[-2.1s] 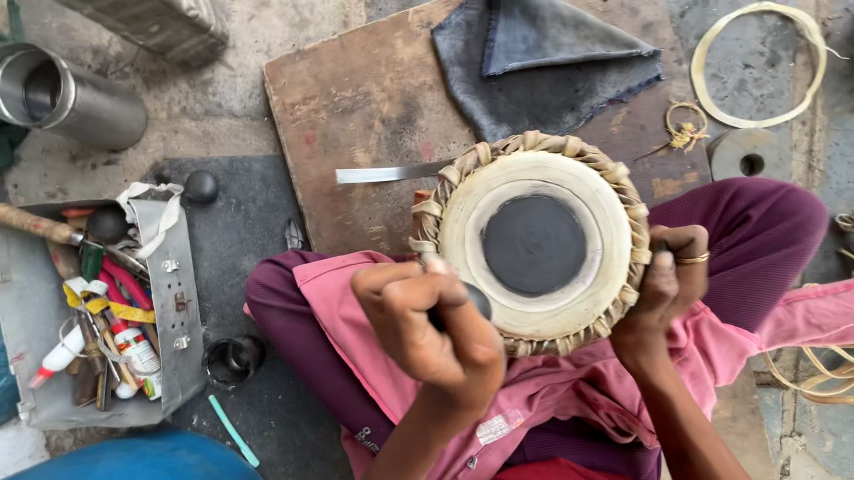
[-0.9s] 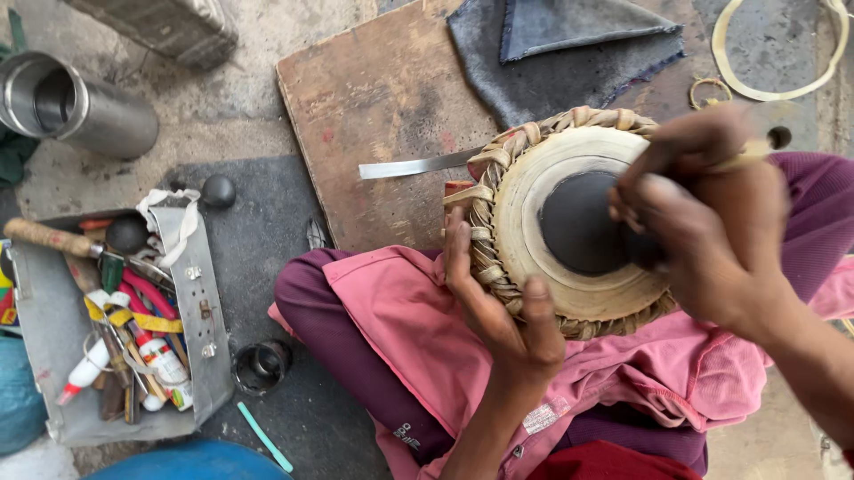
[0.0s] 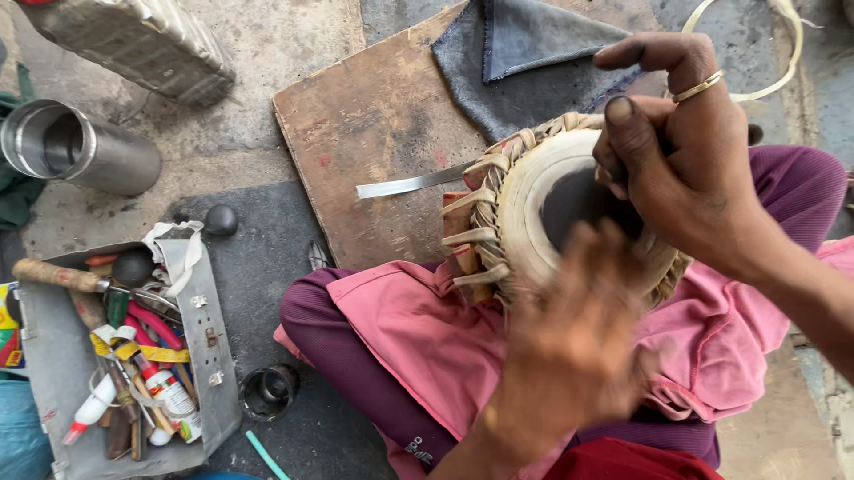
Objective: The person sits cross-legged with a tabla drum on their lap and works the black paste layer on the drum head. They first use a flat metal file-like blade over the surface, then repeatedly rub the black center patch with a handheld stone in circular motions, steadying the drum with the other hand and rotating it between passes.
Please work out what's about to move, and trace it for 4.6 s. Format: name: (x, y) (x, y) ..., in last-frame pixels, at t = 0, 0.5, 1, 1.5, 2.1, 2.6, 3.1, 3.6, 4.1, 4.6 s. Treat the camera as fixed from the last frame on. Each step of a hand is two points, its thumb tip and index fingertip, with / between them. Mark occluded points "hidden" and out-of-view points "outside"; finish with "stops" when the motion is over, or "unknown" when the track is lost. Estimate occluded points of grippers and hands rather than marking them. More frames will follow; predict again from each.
tabla drum: (579, 221) (594, 181) (605, 167) (607, 178) (619, 157) (623, 156) (625, 167) (614, 172) (626, 161) (633, 149)
left hand: (638, 343)/(608, 304) (566, 256)/(514, 192) (585, 216)/(537, 163) (586, 221)/(563, 167) (588, 222)/(539, 177) (591, 223)/(550, 195) (597, 205)/(549, 172) (587, 201)/(539, 162) (594, 196)/(526, 155) (629, 202)/(572, 189)
right hand: (601, 125)/(604, 84) (584, 128)/(590, 103) (658, 18)/outside (612, 96)/(620, 56) (582, 180)/(575, 146) (569, 194)/(554, 160) (556, 158)/(545, 134) (589, 89)/(579, 57) (581, 31)/(594, 45) (597, 102)/(614, 84)

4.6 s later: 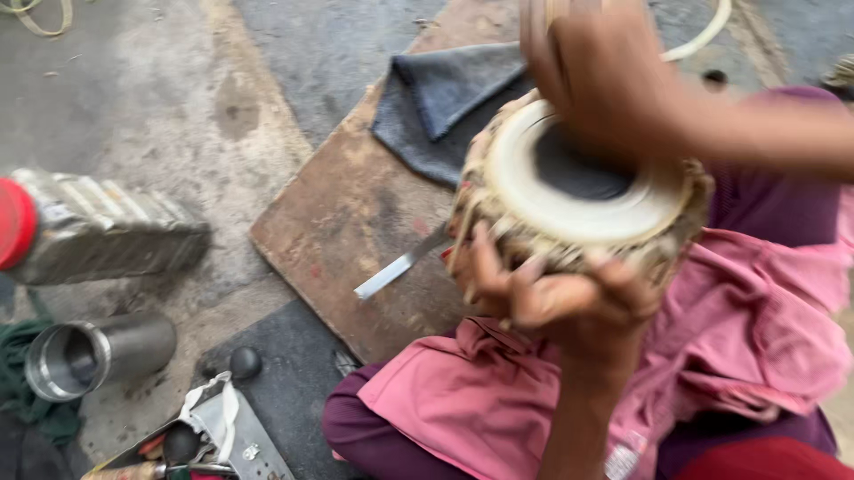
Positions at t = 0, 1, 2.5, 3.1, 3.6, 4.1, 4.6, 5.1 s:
tabla drum: (580, 193) (578, 200) (555, 289) (574, 283) (560, 275) (549, 279) (539, 278) (539, 276)
smooth black polishing stone: hidden hidden (525, 397) (505, 366) hidden hidden hidden hidden
left hand: (599, 246)/(537, 256) (542, 261)/(484, 264) (547, 365)/(485, 365) (497, 310)/(481, 342) (491, 254)/(494, 250) (483, 185)/(499, 208) (561, 174)/(572, 198) (675, 195)/(677, 218)
right hand: (538, 126)/(546, 104) (494, 156)/(515, 151) (634, 83)/(586, 119) (560, 48)/(549, 69) (516, 81)/(518, 99) (499, 91)/(501, 112) (478, 134)/(484, 168) (472, 137)/(483, 168)

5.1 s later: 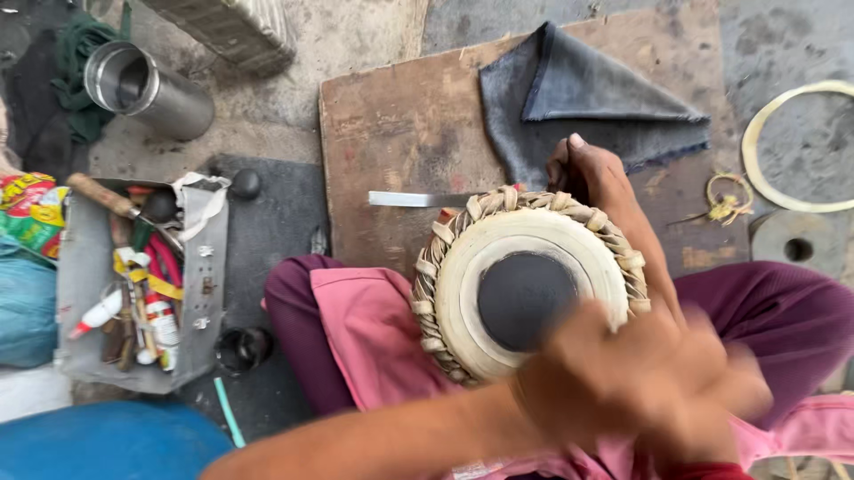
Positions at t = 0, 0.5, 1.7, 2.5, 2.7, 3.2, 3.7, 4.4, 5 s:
tabla drum: (530, 296) (530, 287) (481, 276) (472, 273) (469, 265) (486, 272) (484, 272) (491, 272) (490, 267)
left hand: (696, 300)/(681, 319) (703, 313)/(691, 330) (497, 191)/(498, 201) (490, 203)/(492, 207) (539, 210)/(541, 214) (516, 192)/(515, 193) (453, 180)/(453, 178) (552, 276)/(554, 266) (461, 130)/(460, 118)
right hand: (568, 143)/(556, 177) (584, 124)/(565, 164) (578, 178)/(536, 177) (546, 164)/(515, 165) (544, 182)/(537, 167) (584, 169)/(547, 159) (575, 177)/(544, 175) (608, 184)/(566, 179) (595, 176)/(555, 173)

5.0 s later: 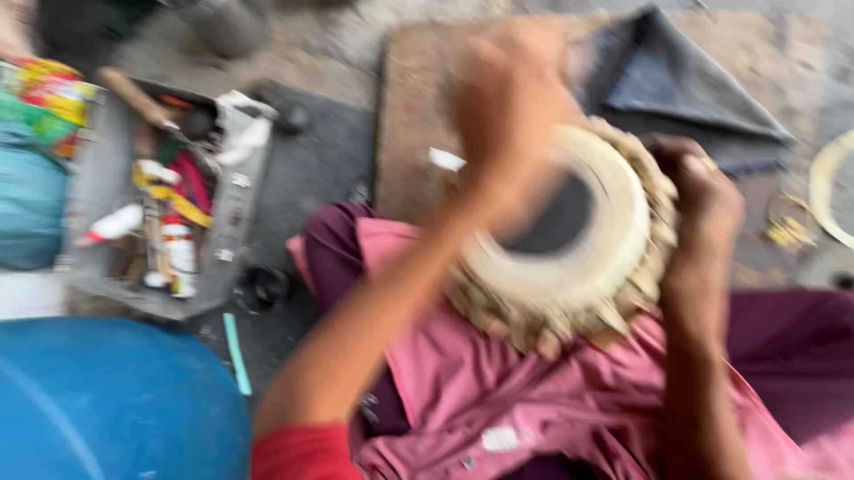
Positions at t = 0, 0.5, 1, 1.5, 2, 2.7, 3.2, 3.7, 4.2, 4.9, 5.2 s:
tabla drum: (556, 237) (554, 227) (583, 244) (580, 239) (574, 243) (630, 265) stops
smooth black polishing stone: hidden hidden hidden hidden hidden (530, 280) (834, 399) (811, 473) outside (712, 401) (758, 360)
left hand: (575, 82)/(576, 70) (578, 82)/(581, 66) (617, 100)/(621, 82) (597, 95)/(602, 74) (555, 134)/(558, 112) (582, 254)/(552, 269) (588, 321)/(571, 234) (687, 472)/(692, 326) outside (690, 451)/(646, 359) (634, 377)/(622, 350)
right hand: (685, 163)/(633, 156) (685, 168)/(640, 156) (730, 183)/(659, 168) (721, 180)/(661, 167) (716, 185)/(664, 169) (757, 259)/(769, 211) (828, 376)/(836, 361) outside outside outside outside/(759, 307)

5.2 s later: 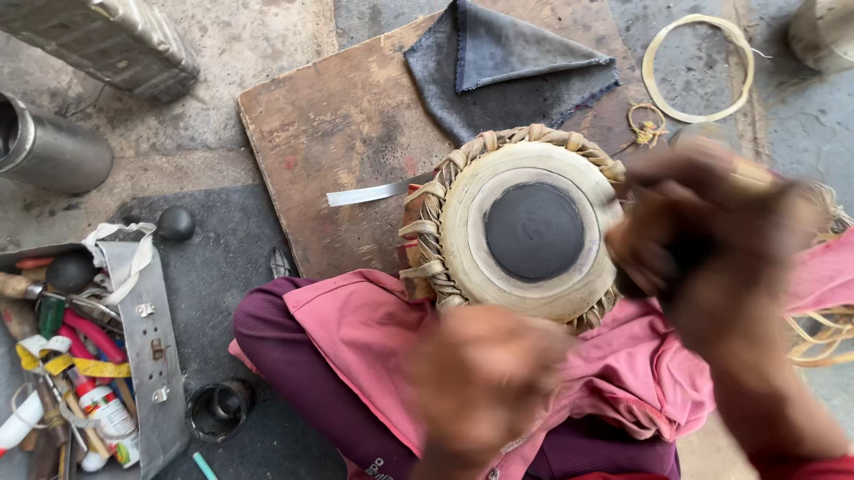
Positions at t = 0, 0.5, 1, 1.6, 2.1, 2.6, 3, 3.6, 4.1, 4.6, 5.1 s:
tabla drum: (523, 231) (548, 238) (538, 242) (529, 243) (537, 234) (556, 218) (574, 189) (575, 194) (576, 204) stops
smooth black polishing stone: (663, 261) hidden hidden (511, 271) (560, 161) hidden hidden hidden hidden hidden hidden
left hand: (579, 327)/(557, 309) (500, 189)/(503, 124) (488, 184)/(463, 139) (469, 181)/(442, 149) (460, 255)/(414, 192) (500, 265)/(508, 207) (522, 237)/(522, 185) (527, 217)/(520, 178) (520, 240)/(487, 210) (517, 259)/(475, 235) (515, 249)/(475, 233)
right hand: (704, 164)/(643, 218) (540, 158)/(566, 89) (539, 196)/(552, 148) (485, 286)/(491, 238) (520, 189)/(542, 164) (592, 130)/(594, 97) (589, 137)/(599, 89) (578, 154)/(589, 127) (588, 130)/(597, 97) (573, 144)/(578, 119) (589, 143)/(595, 125)

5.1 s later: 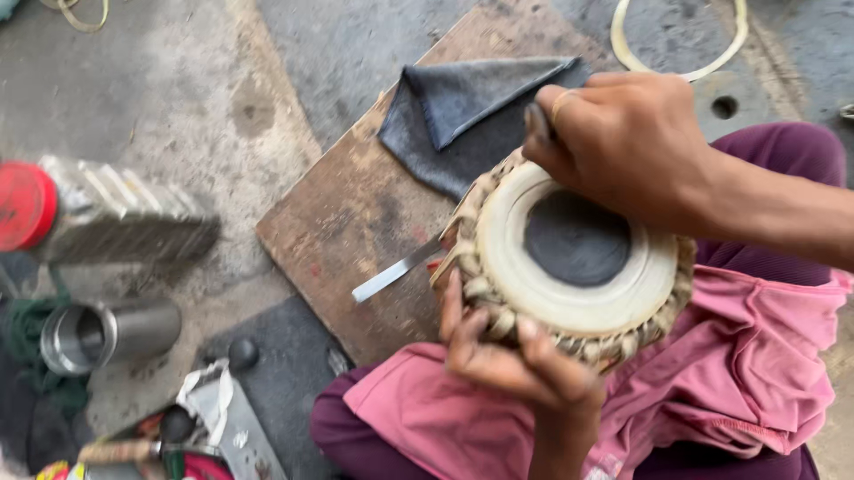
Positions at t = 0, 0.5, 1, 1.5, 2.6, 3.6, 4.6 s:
tabla drum: (568, 256) (567, 253) (568, 246) (568, 246) (569, 227) (567, 233) (545, 311)
left hand: (527, 313)/(484, 307) (523, 301)/(480, 296) (525, 294)/(485, 291) (536, 296)/(480, 286) (532, 276)/(489, 278) (514, 313)/(471, 311) (467, 396)/(423, 382)
right hand: (574, 160)/(573, 141) (558, 148)/(568, 139) (550, 131)/(560, 123) (544, 135)/(552, 129) (535, 241)/(538, 228) (525, 215)/(552, 208) (685, 102)/(665, 115)

